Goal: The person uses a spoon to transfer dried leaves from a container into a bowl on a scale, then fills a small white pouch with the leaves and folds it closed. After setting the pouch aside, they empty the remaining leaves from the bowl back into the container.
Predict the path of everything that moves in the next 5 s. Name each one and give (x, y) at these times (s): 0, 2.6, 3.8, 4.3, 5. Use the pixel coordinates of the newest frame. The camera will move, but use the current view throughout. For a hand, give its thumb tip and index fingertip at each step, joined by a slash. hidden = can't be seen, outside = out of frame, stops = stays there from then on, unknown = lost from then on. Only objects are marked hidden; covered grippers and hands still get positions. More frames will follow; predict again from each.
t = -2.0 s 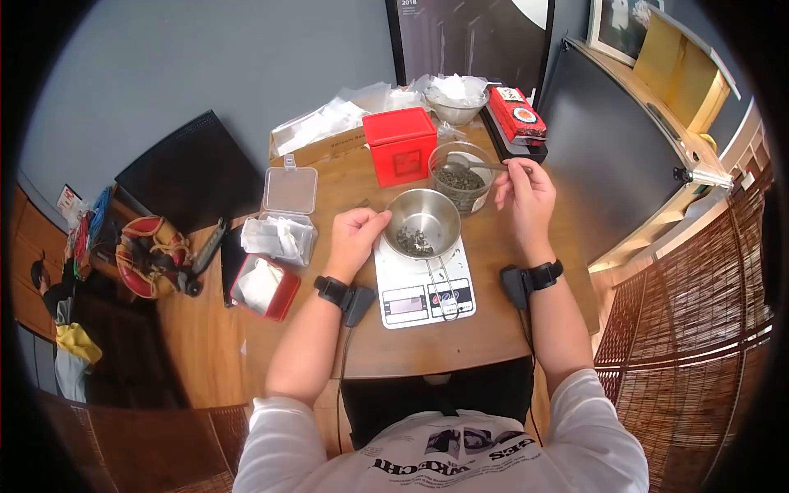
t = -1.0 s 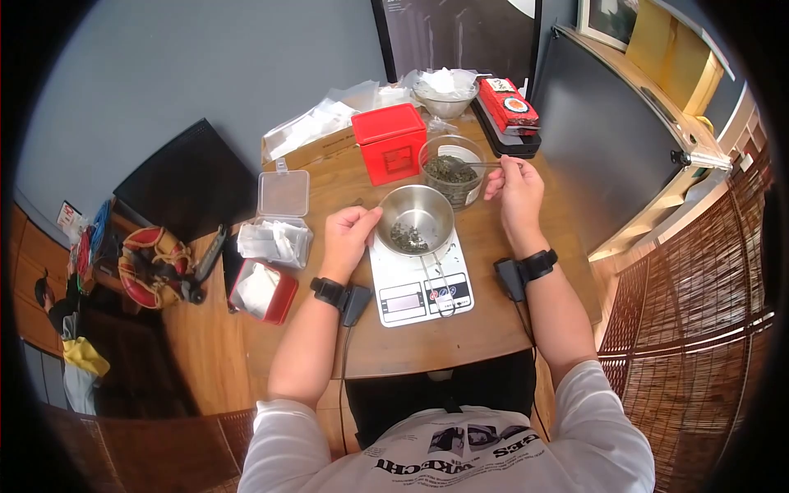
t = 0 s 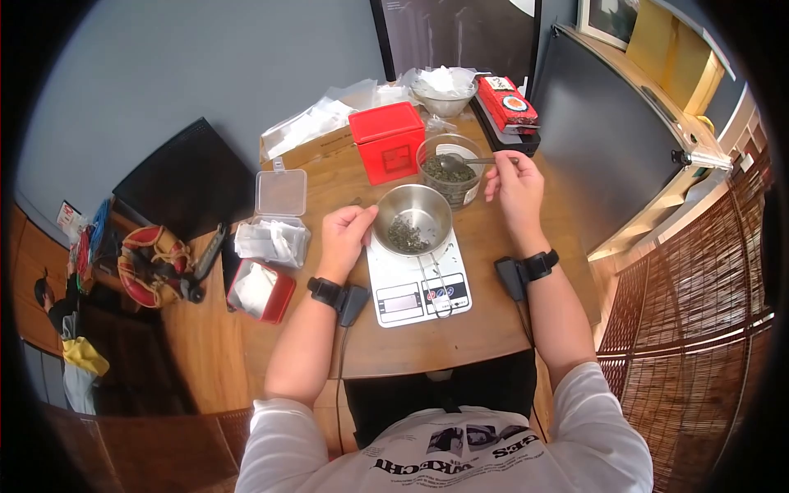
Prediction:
right hand: (500, 155)/(494, 155) (481, 166)/(477, 167) stops

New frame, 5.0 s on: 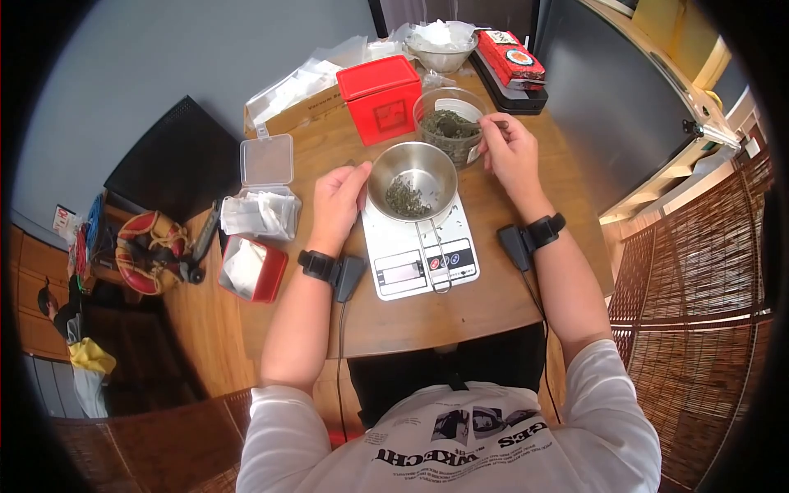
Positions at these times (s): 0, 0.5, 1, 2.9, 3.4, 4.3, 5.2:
right hand: (483, 123)/(479, 123) (482, 123)/(479, 123) (482, 122)/(478, 123) (492, 116)/(488, 120) (514, 108)/(506, 112) (486, 118)/(483, 117) (516, 109)/(508, 113)

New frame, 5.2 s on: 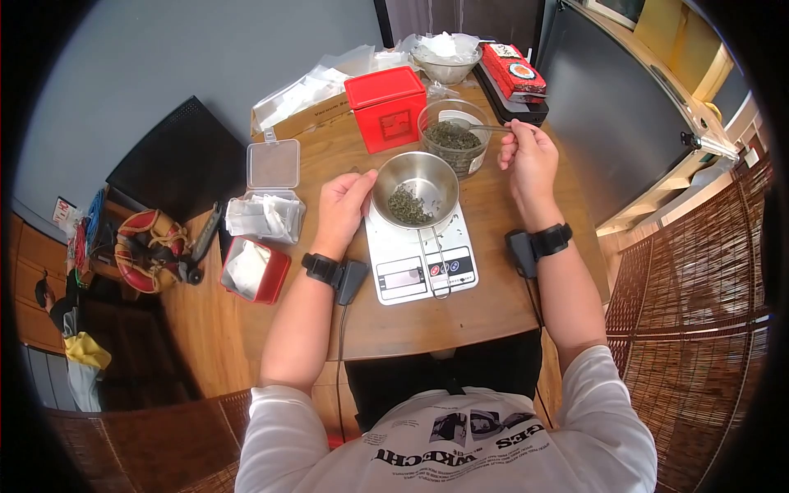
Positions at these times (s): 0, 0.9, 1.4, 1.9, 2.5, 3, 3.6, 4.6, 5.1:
right hand: (517, 122)/(509, 125) (485, 132)/(481, 131) (506, 126)/(499, 129) (518, 121)/(510, 124) (501, 123)/(494, 122) (492, 130)/(487, 132) (512, 124)/(507, 127) (505, 122)/(497, 123) (494, 130)/(488, 131)

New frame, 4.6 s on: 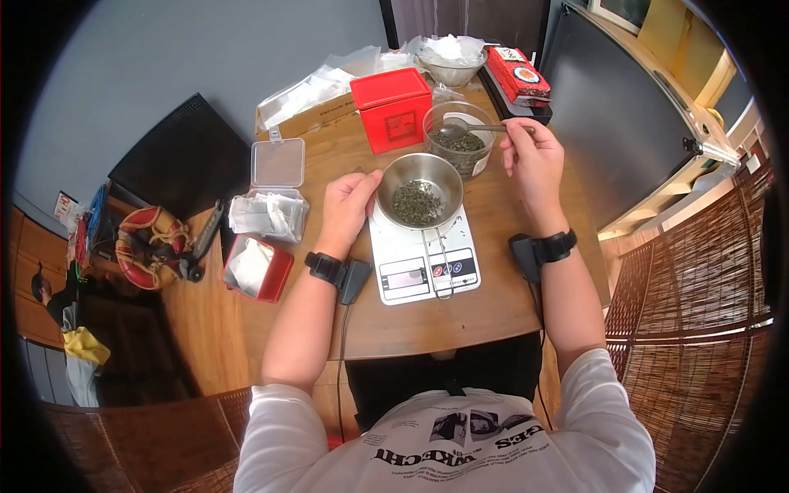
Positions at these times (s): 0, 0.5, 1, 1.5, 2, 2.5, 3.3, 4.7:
metal spoon: (481, 127) (483, 140) (486, 131) (469, 148) (479, 141) (484, 138) (471, 147) (485, 140)
right hand: (510, 125)/(502, 126) (499, 133)/(492, 134) (521, 127)/(514, 129) (503, 132)/(495, 134) (491, 136)/(486, 137) (508, 131)/(500, 133) (508, 132)/(500, 133) (500, 133)/(495, 134)

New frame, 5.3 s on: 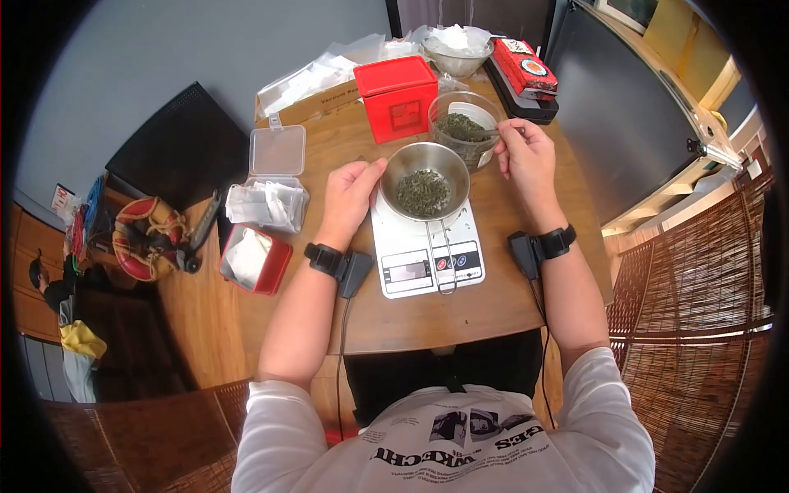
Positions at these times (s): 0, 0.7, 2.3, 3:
right hand: (503, 126)/(498, 127) (504, 124)/(498, 127) (526, 119)/(518, 122) (524, 115)/(515, 116)

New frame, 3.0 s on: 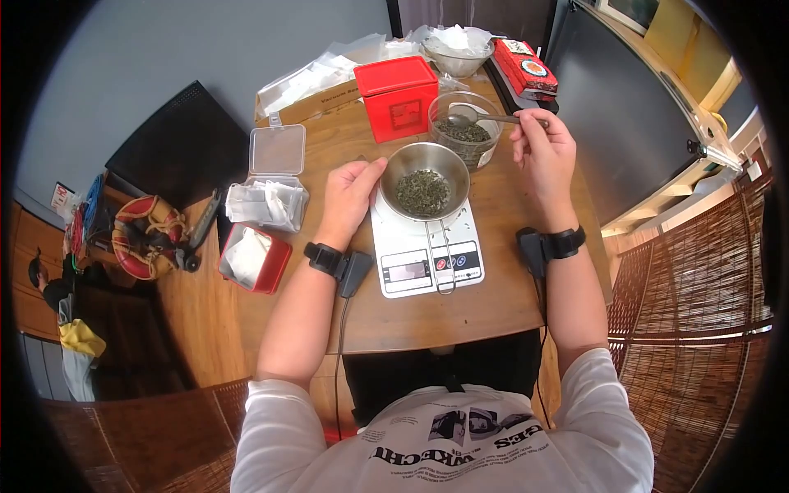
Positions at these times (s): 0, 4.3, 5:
metal spoon: (492, 117) (485, 137) (488, 128)
right hand: (524, 116)/(516, 117) (503, 128)/(498, 133) (520, 124)/(512, 125)

